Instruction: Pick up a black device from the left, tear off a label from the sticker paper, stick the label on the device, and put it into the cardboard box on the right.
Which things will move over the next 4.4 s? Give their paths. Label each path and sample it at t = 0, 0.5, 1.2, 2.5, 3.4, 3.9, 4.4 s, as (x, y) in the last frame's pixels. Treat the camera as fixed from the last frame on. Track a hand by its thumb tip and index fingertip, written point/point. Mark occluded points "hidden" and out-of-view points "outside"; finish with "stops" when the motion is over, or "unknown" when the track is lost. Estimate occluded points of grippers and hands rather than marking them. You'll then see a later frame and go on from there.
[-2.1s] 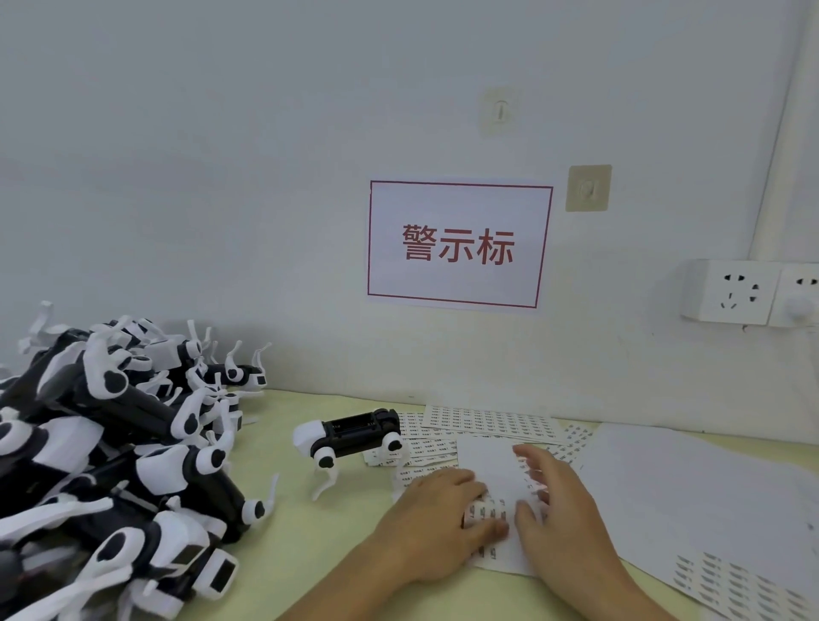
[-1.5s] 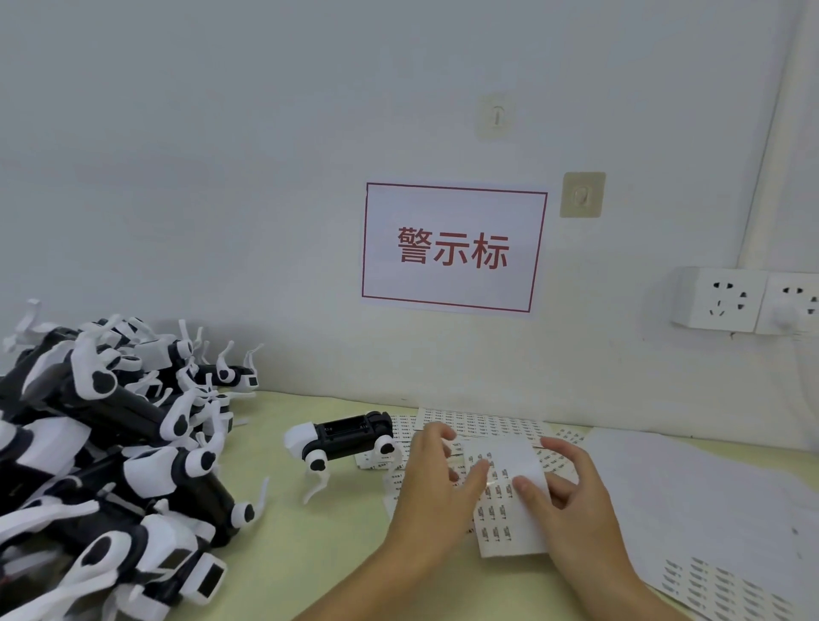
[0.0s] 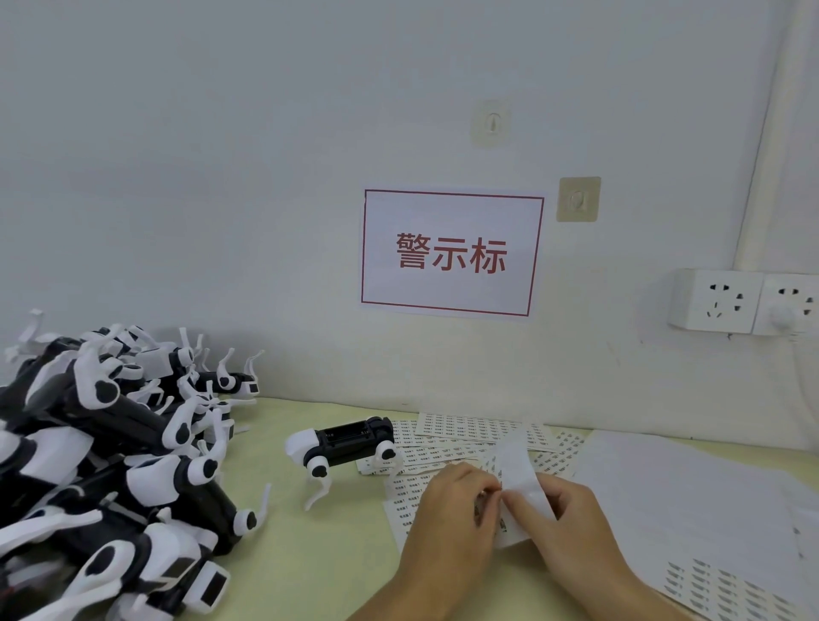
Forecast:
narrow white sticker sheet: (514, 493) (512, 491) (511, 496) (518, 512) (538, 528) stops
small white label: hidden hidden hidden hidden (475, 463) (485, 475) (496, 488)
left hand: (501, 481)/(508, 484) (499, 506)/(497, 510) (497, 486)/(502, 495) (461, 464)/(466, 479) (460, 468)/(482, 477) (470, 470)/(479, 485) (488, 486)/(495, 503)
right hand: (502, 493)/(502, 514) (497, 488)/(513, 532) (505, 498)/(493, 504) (511, 519)/(490, 479) (503, 526)/(474, 469) (502, 520)/(478, 480) (497, 493)/(494, 498)

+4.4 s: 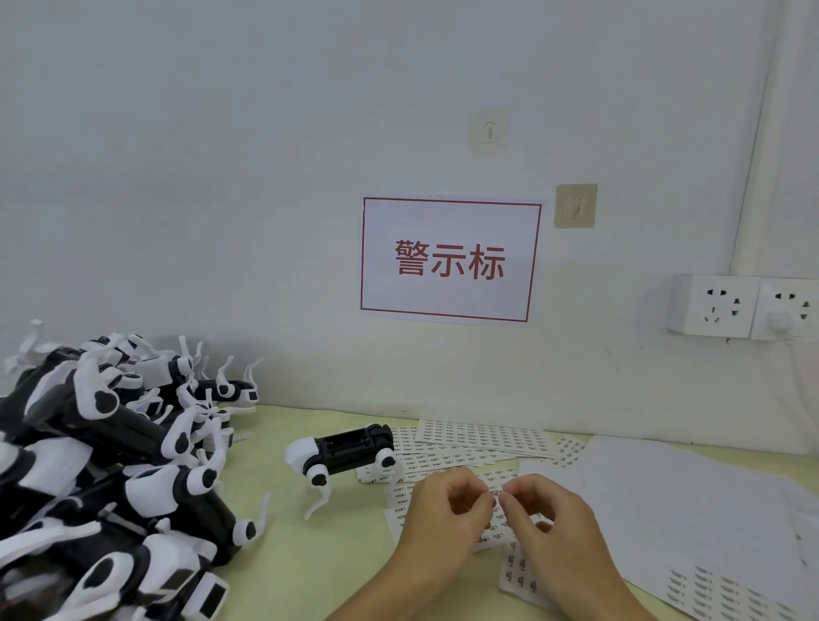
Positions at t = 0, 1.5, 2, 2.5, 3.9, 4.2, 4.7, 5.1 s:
black and white robot dog toy: (343, 451) (411, 433) (444, 489) (442, 489) (450, 491) stops
small white label: (496, 495) hidden hidden hidden hidden hidden hidden (464, 463)
left hand: (488, 494)/(496, 511) (436, 418)/(421, 408) (457, 457)/(450, 421) (438, 470)/(456, 427) (445, 478)/(462, 429) stops
right hand: (498, 500)/(495, 506) (512, 496)/(511, 507) (518, 491)/(514, 502) (514, 495)/(510, 504) (465, 455)/(470, 467) (465, 454)/(471, 471) (463, 449)/(462, 465) (464, 449)/(462, 464)

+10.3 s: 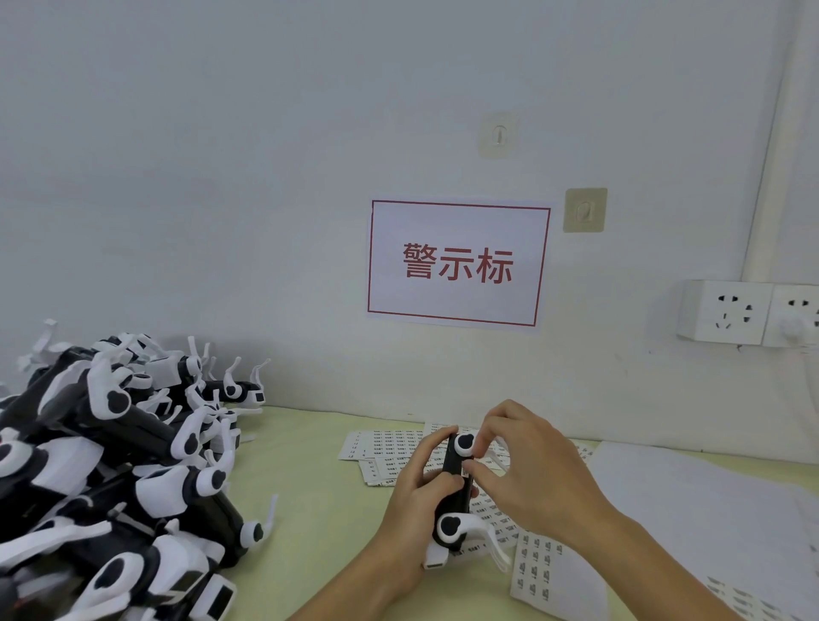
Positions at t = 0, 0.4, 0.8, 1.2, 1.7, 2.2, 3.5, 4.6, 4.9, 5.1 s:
right hand: (459, 460)/(480, 463) (459, 461)/(479, 464) (457, 466)/(479, 464) (460, 462)/(481, 463) (459, 458)/(476, 463) (459, 461)/(476, 465) (452, 466)/(473, 460) (462, 453)/(473, 459) (464, 450)/(473, 455) (465, 445)/(471, 437)

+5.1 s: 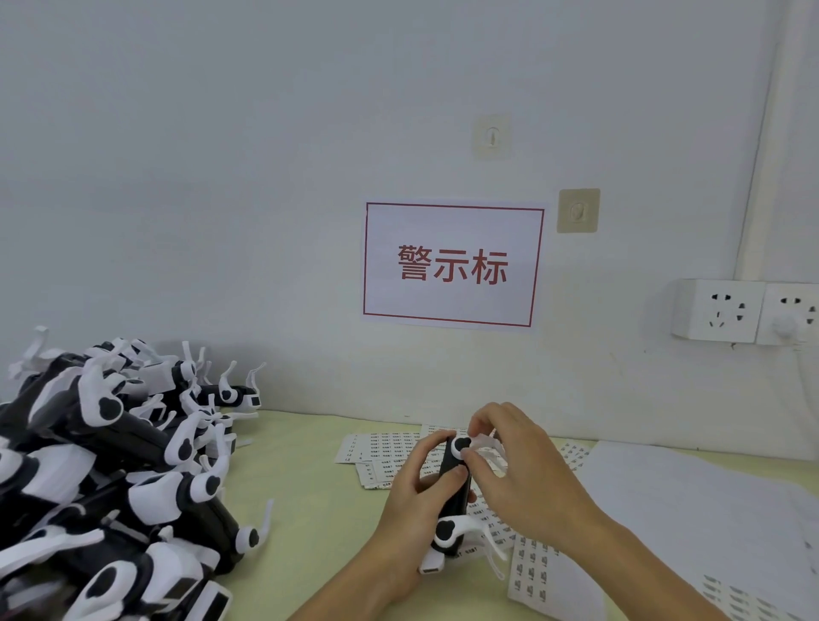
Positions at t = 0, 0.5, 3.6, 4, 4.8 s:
left hand: (468, 472)/(463, 435) (471, 482)/(466, 444) (541, 495)/(520, 477) (460, 526)/(475, 519) (366, 460)/(367, 435)
right hand: (461, 447)/(466, 439) (459, 438)/(454, 414) outside (620, 541)/(579, 492) (477, 572)/(460, 520)

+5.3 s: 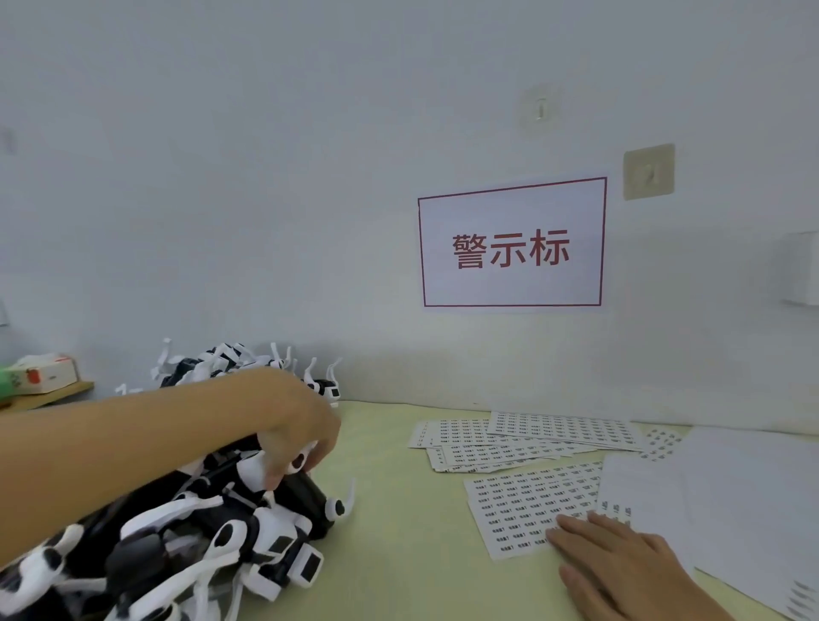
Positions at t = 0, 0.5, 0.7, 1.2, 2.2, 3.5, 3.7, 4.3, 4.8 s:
black and white robot dog toy: (292, 484) (383, 416) (451, 433) (487, 462) (454, 453) (446, 453) stops
narrow white sticker sheet: (633, 515) (633, 515) (633, 515) (633, 515) (633, 515) (642, 521) (628, 510) (602, 507) (617, 508)
left hand: (273, 488)/(307, 465) (387, 375)/(368, 397) (410, 410)/(429, 427) (426, 432)/(443, 428) (496, 442)/(500, 390) (638, 535)/(623, 539) (600, 485)/(589, 469) (577, 479)/(565, 475) (597, 497)/(606, 499)
right hand: (548, 551)/(526, 504) (547, 553)/(526, 504) (546, 554)/(527, 504) (548, 556)/(528, 508) (596, 517)/(560, 489) (652, 500)/(670, 470) (642, 504)/(667, 468) (604, 508)/(592, 500) (615, 506)/(600, 506)

